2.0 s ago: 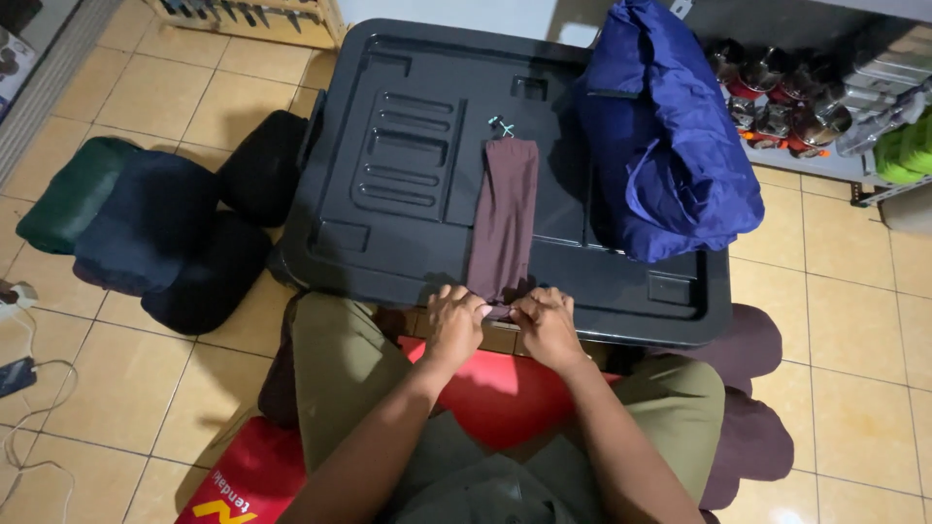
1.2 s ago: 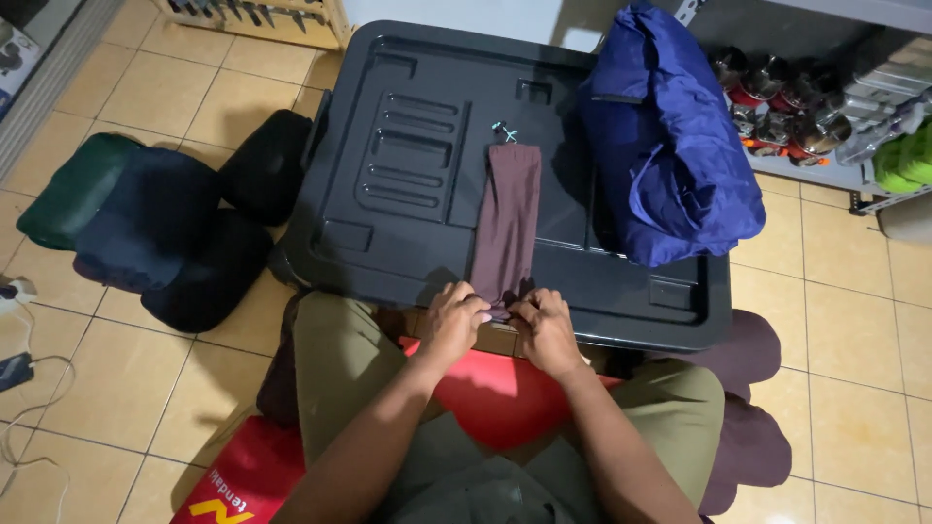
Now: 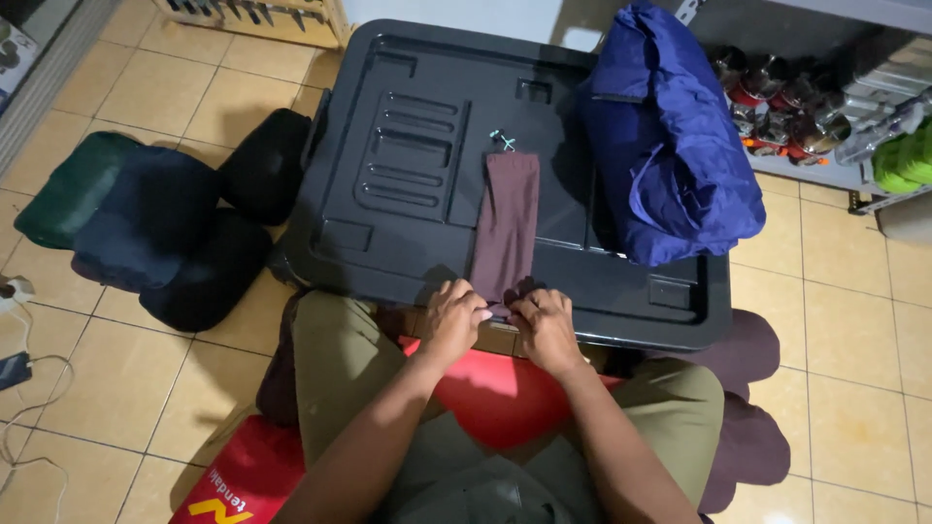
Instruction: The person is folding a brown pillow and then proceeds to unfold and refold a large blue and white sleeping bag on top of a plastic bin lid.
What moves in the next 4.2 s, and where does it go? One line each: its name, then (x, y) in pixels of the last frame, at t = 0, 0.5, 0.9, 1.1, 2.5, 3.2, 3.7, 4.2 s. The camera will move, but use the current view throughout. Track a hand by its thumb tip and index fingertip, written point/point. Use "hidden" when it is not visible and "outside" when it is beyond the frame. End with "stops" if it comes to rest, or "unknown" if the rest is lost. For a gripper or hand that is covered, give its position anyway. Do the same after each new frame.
right hand: (507, 320)/(511, 311) (514, 310)/(514, 308) (508, 327)/(512, 312) (509, 323)/(514, 315) (514, 312)/(518, 309) (520, 306)/(522, 304) (511, 320)/(517, 303) (514, 310)/(518, 305)

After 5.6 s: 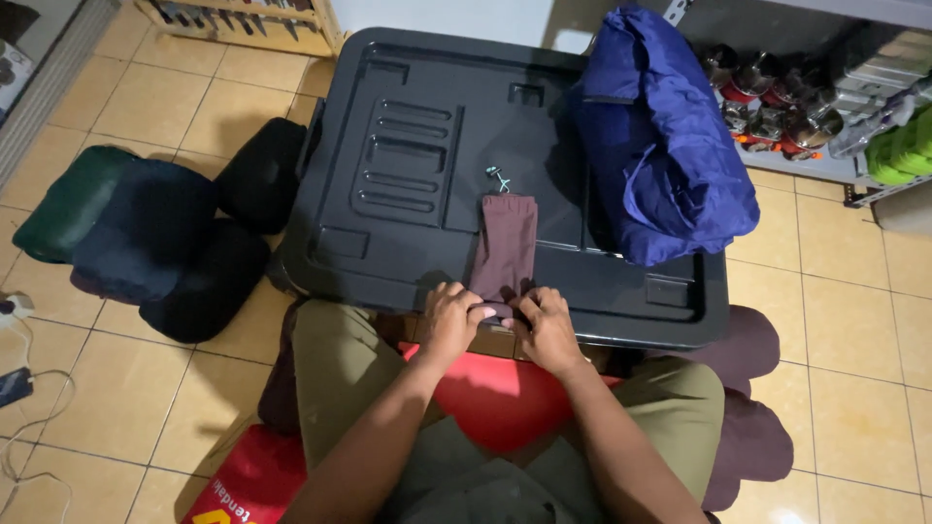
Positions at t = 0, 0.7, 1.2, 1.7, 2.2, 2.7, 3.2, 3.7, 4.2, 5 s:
brown drawstring fabric pouch: (504, 258) (502, 265) (498, 263) (497, 266) (495, 267) (492, 271) (500, 276) (497, 278) (495, 279) (495, 286)

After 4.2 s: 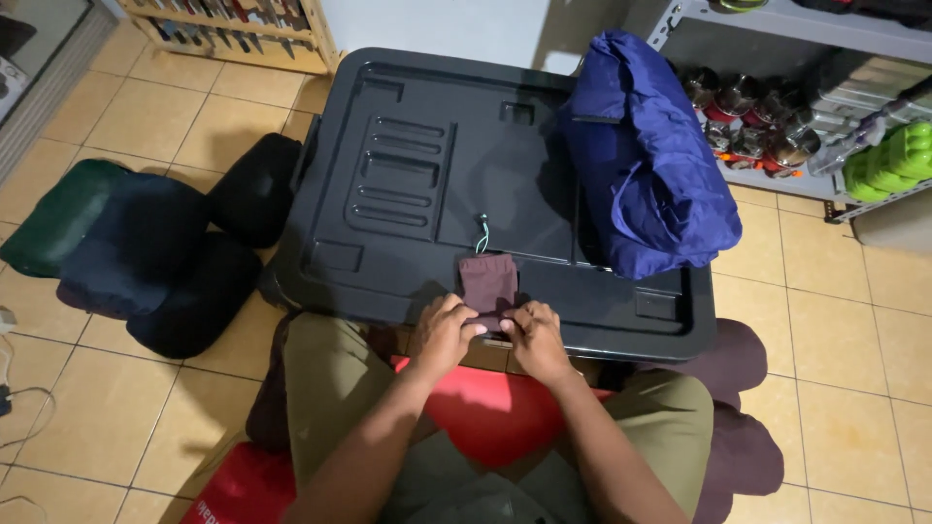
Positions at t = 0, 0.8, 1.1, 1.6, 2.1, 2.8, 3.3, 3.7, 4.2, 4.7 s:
brown drawstring fabric pouch: (489, 291) (489, 298) (492, 301) (491, 304) (489, 310) (488, 312) (491, 314) (489, 319) stops
right hand: (501, 325)/(504, 319) (500, 336)/(507, 324) (500, 329)/(505, 321) (498, 336)/(504, 323) stops

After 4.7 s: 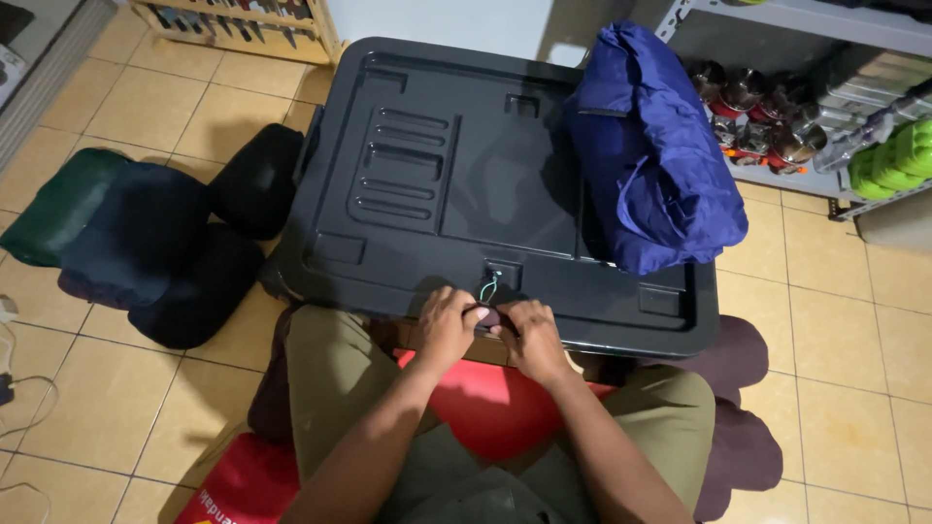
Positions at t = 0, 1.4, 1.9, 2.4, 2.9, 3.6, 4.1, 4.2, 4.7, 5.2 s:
brown drawstring fabric pouch: (491, 317) (475, 307) (502, 367) (487, 337) (486, 351) (495, 374) (504, 378) (507, 387) (515, 416) (500, 433)
left hand: (487, 314)/(472, 306) (484, 316)/(482, 311) (505, 375)/(509, 364) (482, 317)/(495, 319) (484, 319)/(489, 338) (499, 344)/(504, 356) (514, 360)/(510, 374) (515, 365)/(510, 383) (518, 401)/(510, 410) (495, 452)/(504, 434)
right hand: (493, 332)/(497, 311) (517, 324)/(523, 318) (511, 346)/(518, 337) (497, 345)/(503, 333) (499, 351)/(499, 326) (499, 350)/(499, 348) (506, 337)/(506, 343) (511, 335)/(510, 342) (516, 345)/(516, 349) (579, 294)/(590, 276)

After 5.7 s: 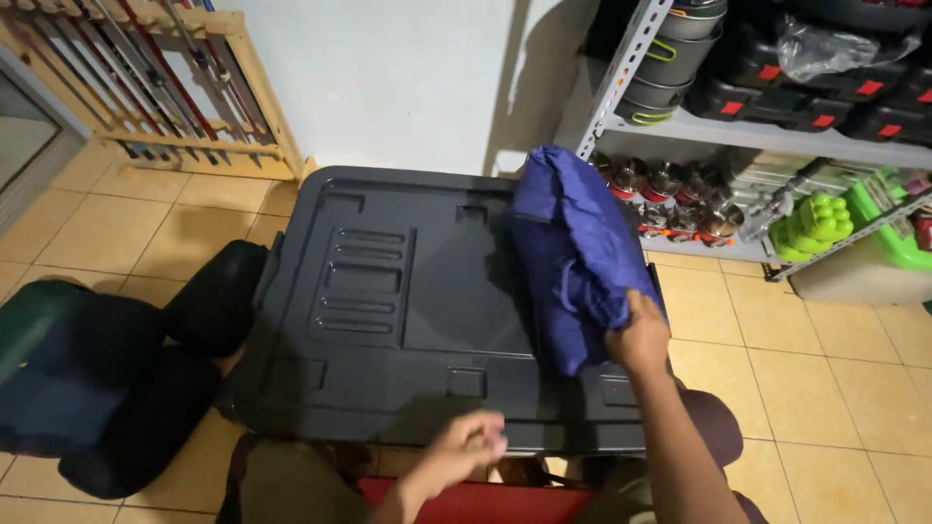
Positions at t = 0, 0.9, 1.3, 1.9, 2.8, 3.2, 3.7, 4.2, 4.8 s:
blue and white sleeping bag: (580, 259) (534, 344) (532, 373) (482, 373) (466, 359) (458, 384) (471, 421) stops
left hand: (503, 448)/(506, 424) (378, 419)/(377, 411) (398, 427)/(368, 369) (214, 385)/(187, 378) (262, 363)/(216, 342) (190, 457)/(170, 439) (146, 520)/outside (290, 399)/(251, 365) (376, 466)/(380, 456)
right hand: (611, 322)/(624, 289) (659, 402)/(660, 392) (682, 435)/(705, 452) (699, 436)/(740, 448) (609, 389)/(622, 340) (664, 421)/(668, 406) (695, 480)/(705, 467) outside (504, 481)/(507, 435)

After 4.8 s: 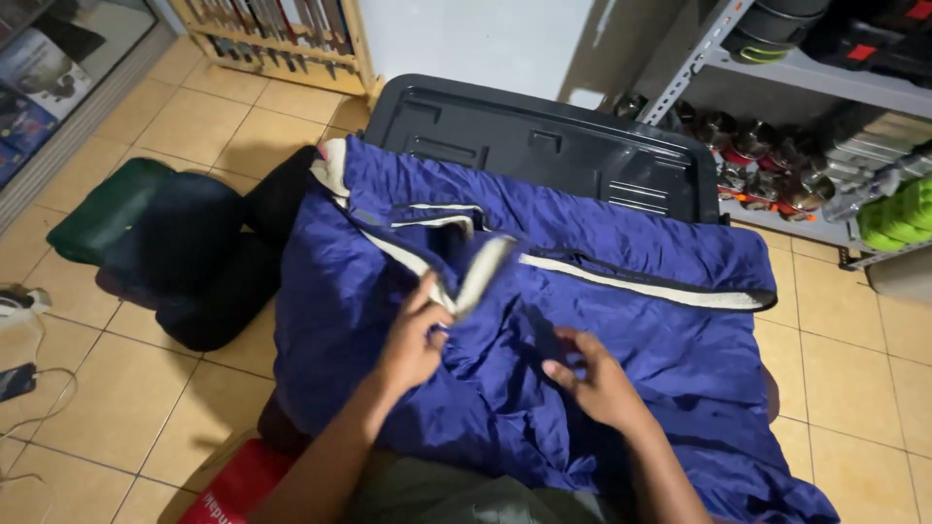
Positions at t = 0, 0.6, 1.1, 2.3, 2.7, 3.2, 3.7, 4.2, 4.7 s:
blue and white sleeping bag: (532, 313) (528, 322) (524, 322) (519, 333) (521, 331) (528, 333) (534, 327) (545, 327) (545, 327)
left hand: (438, 336)/(444, 327) (483, 386)/(495, 393) (427, 372)/(439, 370) (398, 350)/(404, 355) (405, 355)/(403, 359) (531, 447)/(537, 441) (361, 330)/(306, 307) (406, 306)/(401, 268) (534, 302)/(522, 303)
right hand: (548, 370)/(556, 335) (501, 357)/(515, 326) (650, 320)/(647, 324) (682, 324)/(691, 330) (687, 326)/(694, 334) (489, 353)/(501, 294) (791, 325)/(794, 321) (775, 383)/(794, 392) (615, 331)/(629, 311)

